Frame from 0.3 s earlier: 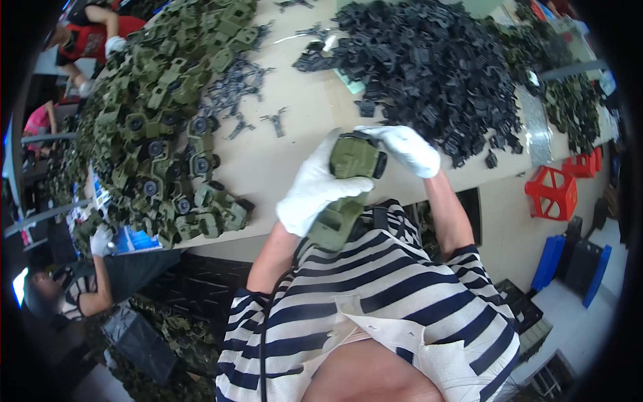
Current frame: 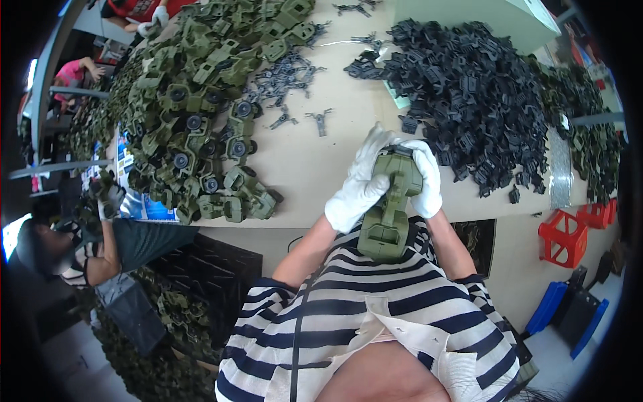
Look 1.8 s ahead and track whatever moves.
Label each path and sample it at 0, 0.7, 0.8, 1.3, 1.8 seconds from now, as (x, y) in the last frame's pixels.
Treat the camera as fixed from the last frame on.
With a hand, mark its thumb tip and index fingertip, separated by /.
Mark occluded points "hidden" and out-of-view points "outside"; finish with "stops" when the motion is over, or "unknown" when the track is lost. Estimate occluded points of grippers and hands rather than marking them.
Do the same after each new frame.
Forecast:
green toy jeep: (390, 203) (428, 191) (471, 210) hidden hidden
green toy jeep: (251, 192) (251, 192) (251, 192) (264, 164) (320, 141)
left hand: (400, 181)/(387, 134) (361, 163)/(345, 145) (306, 175)/(277, 167) (265, 181)/(237, 199) (259, 214)/(245, 213)
right hand: (416, 150)/(402, 145) (460, 157)/(460, 148) (498, 175)/(501, 169) (429, 181)/(432, 171) (306, 166)/(314, 161)

